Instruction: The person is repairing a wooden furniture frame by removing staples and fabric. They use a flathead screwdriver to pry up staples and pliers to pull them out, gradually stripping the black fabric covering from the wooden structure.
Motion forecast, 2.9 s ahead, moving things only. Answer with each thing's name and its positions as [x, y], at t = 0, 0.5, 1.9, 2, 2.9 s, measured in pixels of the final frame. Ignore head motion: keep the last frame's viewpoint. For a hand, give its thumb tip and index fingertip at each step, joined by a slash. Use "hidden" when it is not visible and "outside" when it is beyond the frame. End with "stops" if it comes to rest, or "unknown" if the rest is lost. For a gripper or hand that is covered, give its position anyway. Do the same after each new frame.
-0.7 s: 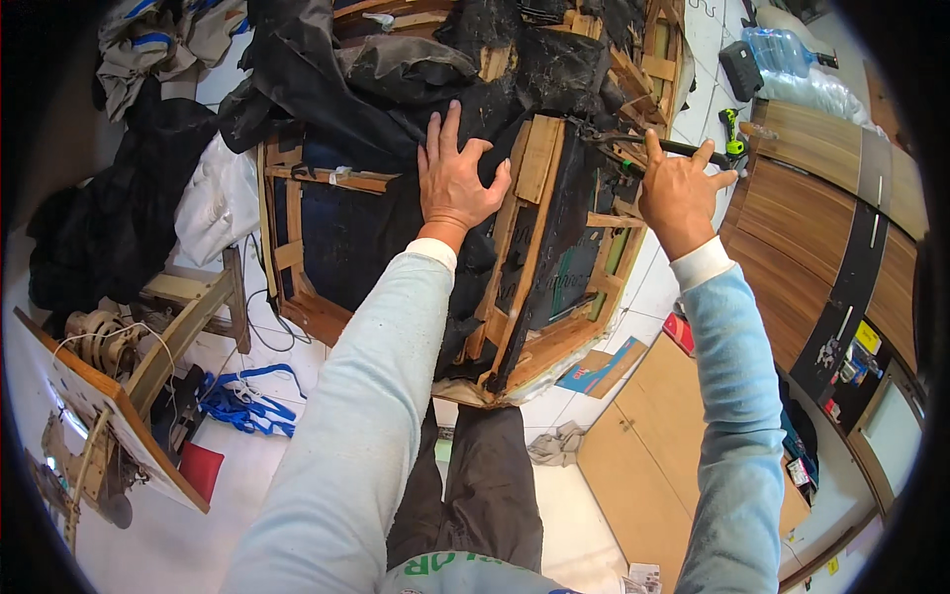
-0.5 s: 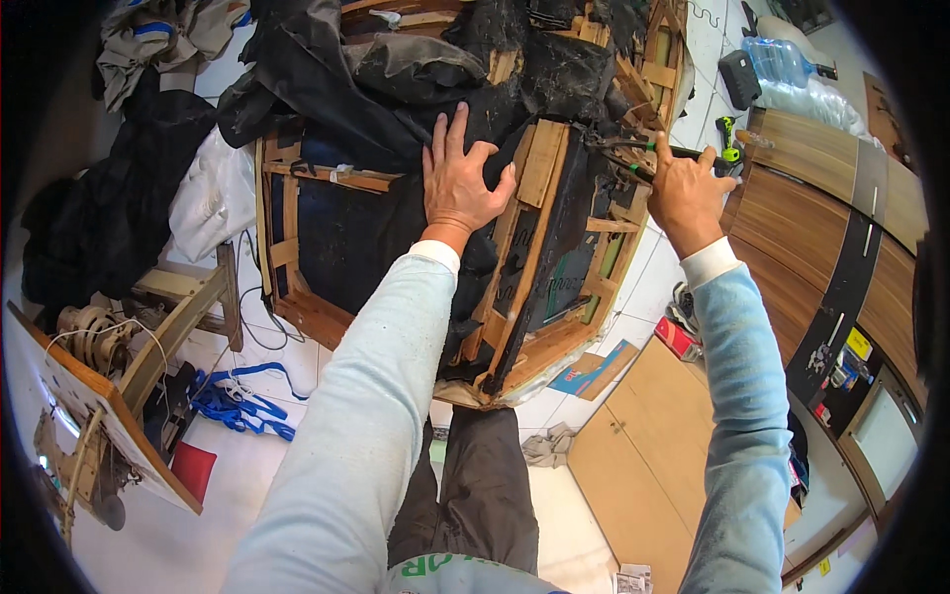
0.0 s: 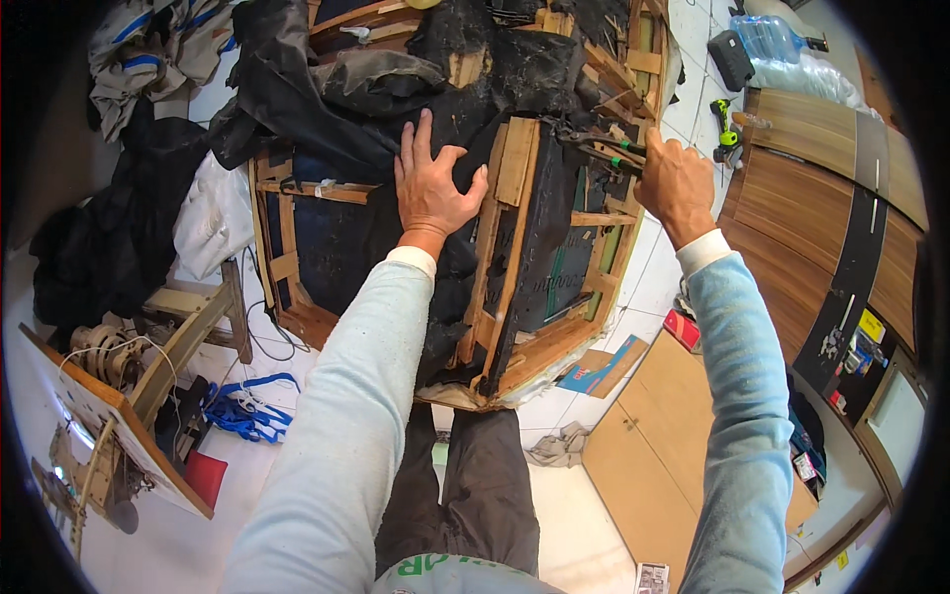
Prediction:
black pliers with green-trimmed handles: [620, 150] [563, 183] [616, 140] [615, 135] [596, 163]
right hand: [650, 176]/[654, 152] [562, 217]/[573, 212] [642, 170]/[629, 148] [633, 154]/[637, 149] [615, 198]/[623, 191]

